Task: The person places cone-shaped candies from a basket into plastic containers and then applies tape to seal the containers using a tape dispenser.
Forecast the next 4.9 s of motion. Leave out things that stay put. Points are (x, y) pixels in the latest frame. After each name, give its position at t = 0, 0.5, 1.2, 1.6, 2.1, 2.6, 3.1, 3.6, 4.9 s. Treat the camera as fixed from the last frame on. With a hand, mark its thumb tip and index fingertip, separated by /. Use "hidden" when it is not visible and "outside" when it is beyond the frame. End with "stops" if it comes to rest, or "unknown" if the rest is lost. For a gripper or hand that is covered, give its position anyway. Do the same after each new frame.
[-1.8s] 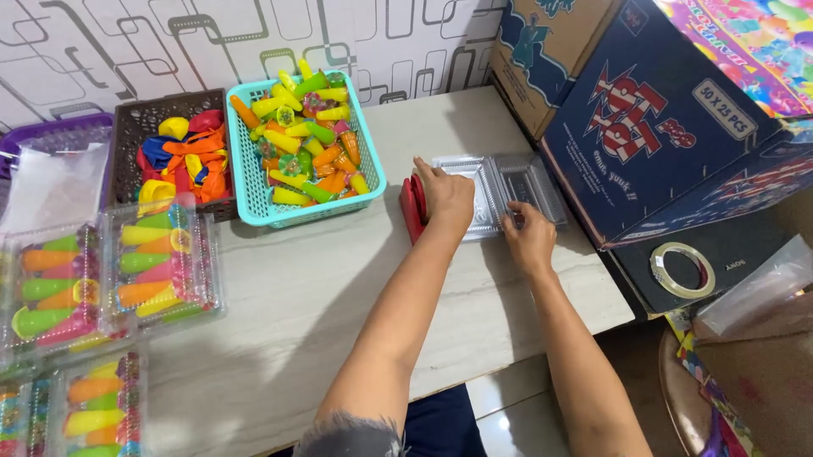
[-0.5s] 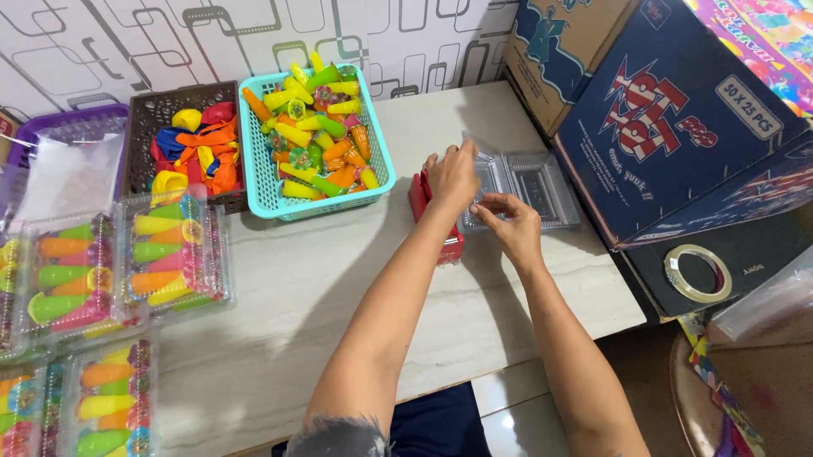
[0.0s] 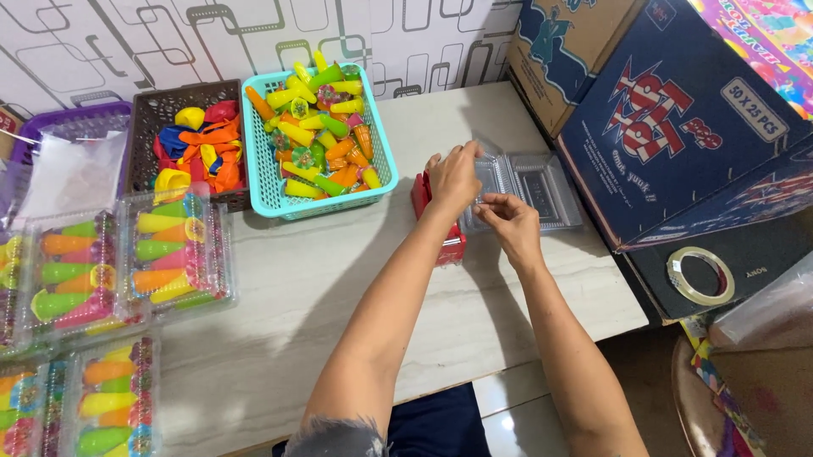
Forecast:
clear plastic clamshell container: (512, 192) (513, 192) (515, 190) (509, 191) (514, 192) (518, 193) (514, 190) (507, 181) (357, 288)
left hand: (473, 183)/(478, 157) (471, 184)/(480, 157) (482, 181)/(477, 170) (475, 182)/(476, 175) (493, 163)/(498, 154) (497, 159)/(499, 148) (493, 165)/(495, 155) (476, 159)/(478, 146) (288, 298)/(281, 278)
right hand: (470, 210)/(480, 198) (475, 209)/(483, 197) (482, 209)/(483, 199) (550, 217)/(554, 214) (564, 223)/(578, 224) (551, 222)/(567, 229) (520, 224)/(539, 230) (583, 225)/(562, 226) (438, 305)/(447, 284)

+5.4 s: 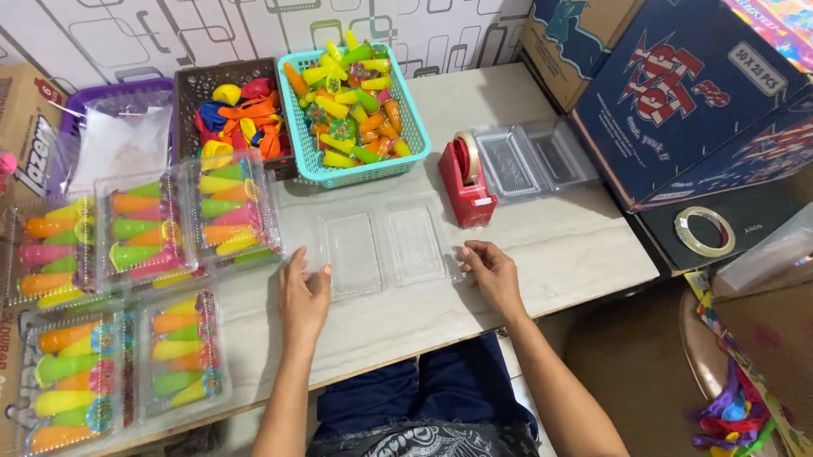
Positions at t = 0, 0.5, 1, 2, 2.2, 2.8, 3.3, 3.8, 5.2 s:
clear plastic clamshell container: (384, 249) (379, 248) (383, 249) (376, 259) (381, 262) (378, 269) (379, 250) (383, 229) (383, 226)
left hand: (326, 271)/(303, 252) (327, 290)/(327, 261) (355, 273)/(352, 254) (348, 301)/(340, 274) (337, 291)/(336, 260) (326, 303)/(309, 281) (333, 278)/(311, 259) (335, 253)/(324, 230) (340, 259)/(337, 244)
right hand: (462, 251)/(464, 246) (449, 255)/(454, 242) (436, 238)/(436, 229) (431, 251)/(426, 241) (435, 257)/(433, 246) (419, 285)/(414, 279) (411, 281)/(408, 267) (402, 269)/(404, 253) (410, 260)/(411, 247)

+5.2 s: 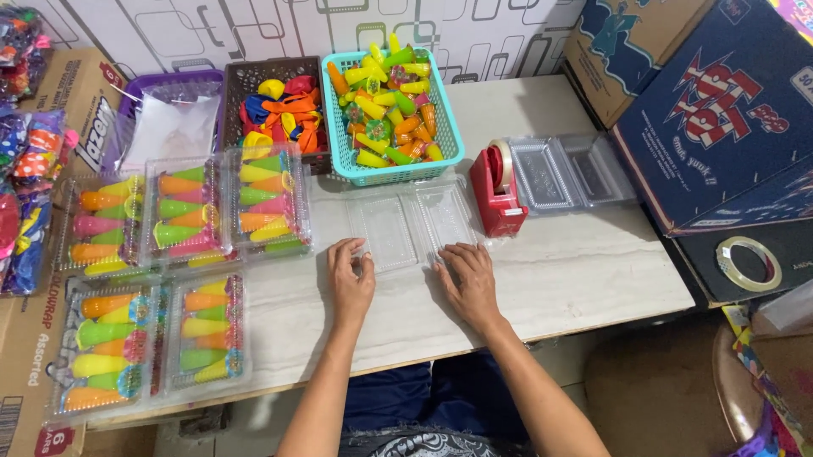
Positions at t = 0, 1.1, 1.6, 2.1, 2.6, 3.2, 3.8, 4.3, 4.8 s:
green cone candy: (398, 156) (398, 156) (400, 157) (399, 151) (410, 182) (390, 258) (398, 263) stops
left hand: (366, 257)/(365, 242) (372, 201)/(372, 168) (373, 203)/(372, 167) (373, 206)/(371, 166) (367, 229)/(368, 188) (386, 284)/(380, 252) (389, 282)/(388, 267) (394, 283)/(391, 262) (373, 179)/(380, 164)
right hand: (435, 264)/(437, 252) (403, 162)/(409, 157) (414, 160)/(412, 156) (396, 165)/(410, 159) (413, 199)/(413, 178) (397, 265)/(395, 250) (409, 279)/(402, 257) (412, 280)/(408, 257) (426, 152)/(413, 146)

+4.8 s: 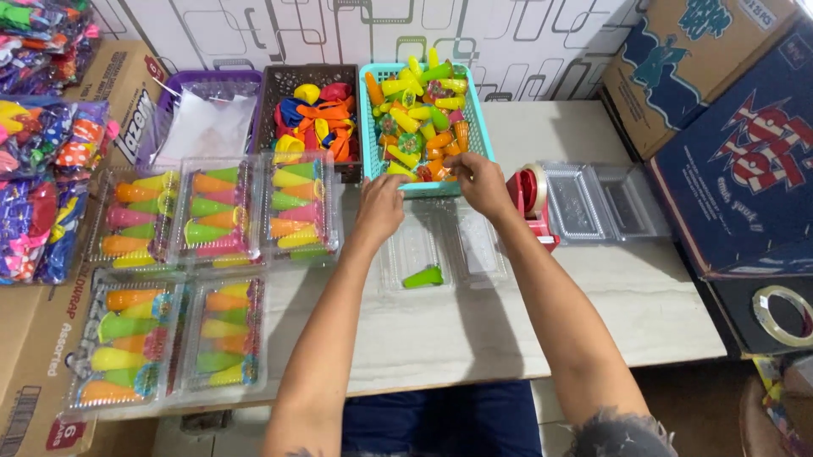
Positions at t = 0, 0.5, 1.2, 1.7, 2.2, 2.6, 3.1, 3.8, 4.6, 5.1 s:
yellow cone candy: (401, 171) (401, 171) (408, 170) (425, 181) (418, 264) (417, 270) stops
left hand: (402, 194)/(411, 179) (389, 171)/(398, 170) (393, 179)/(391, 170) (416, 195)/(413, 182) (409, 273)/(405, 262) (410, 275)/(405, 267) (415, 315)/(417, 269) (406, 305)/(404, 283) (401, 171)/(405, 154) (411, 171)/(419, 140)
right hand: (458, 171)/(445, 165) (446, 173)/(442, 167) (445, 173)/(440, 167) (454, 179)/(446, 169) (441, 266)/(431, 254) (437, 281)/(432, 270) (428, 303)/(424, 271) (425, 305)/(425, 273) (444, 174)/(442, 163) (444, 176)/(442, 167)

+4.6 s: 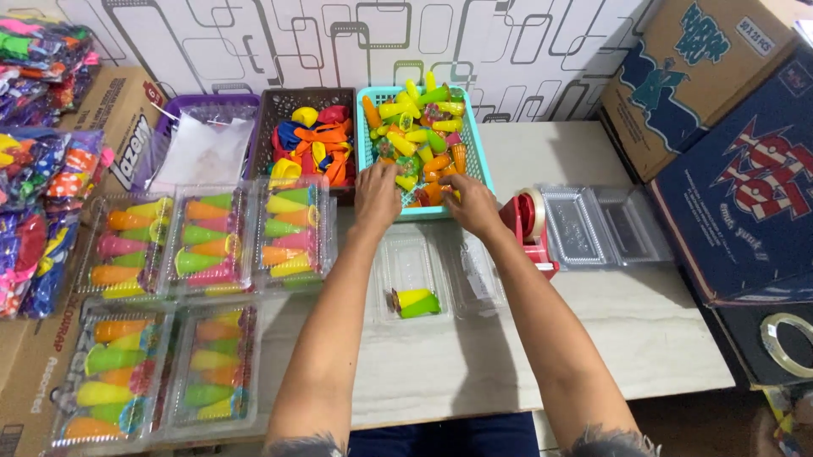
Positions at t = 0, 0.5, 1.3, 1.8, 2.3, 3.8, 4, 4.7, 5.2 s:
orange cone candy: (432, 193) (432, 193) (432, 193) (432, 193) (438, 189) (428, 232) (419, 262) (417, 280) (414, 283)
left hand: (397, 192)/(401, 175) (407, 191)/(415, 161) (406, 186)/(407, 171) (387, 193)/(393, 180) (416, 189)/(422, 190) (411, 249)/(412, 242) (393, 266)/(402, 247) (403, 330)/(402, 290) (405, 329)/(404, 297)
right hand: (441, 195)/(438, 184) (441, 197)/(439, 188) (439, 195)/(439, 188) (446, 192)/(442, 187) (461, 186)/(448, 184) (431, 234)/(426, 224) (423, 272)/(416, 256) (416, 294)/(414, 278) (425, 318)/(422, 292)

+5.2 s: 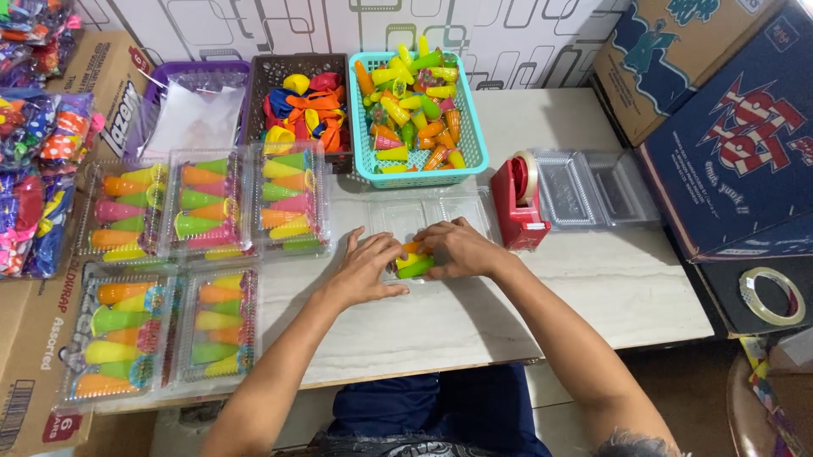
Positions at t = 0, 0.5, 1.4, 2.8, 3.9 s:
orange cone candy: (436, 159) (436, 159) (435, 161) (411, 208) (431, 155)
left hand: (404, 291)/(403, 261) (411, 264)/(404, 235) (408, 176)/(417, 171) (407, 211)/(404, 190) (402, 169)/(404, 152)
right hand: (424, 280)/(420, 255) (424, 256)/(421, 235) (445, 157)/(438, 160) (422, 221)/(422, 207) (447, 160)/(441, 154)

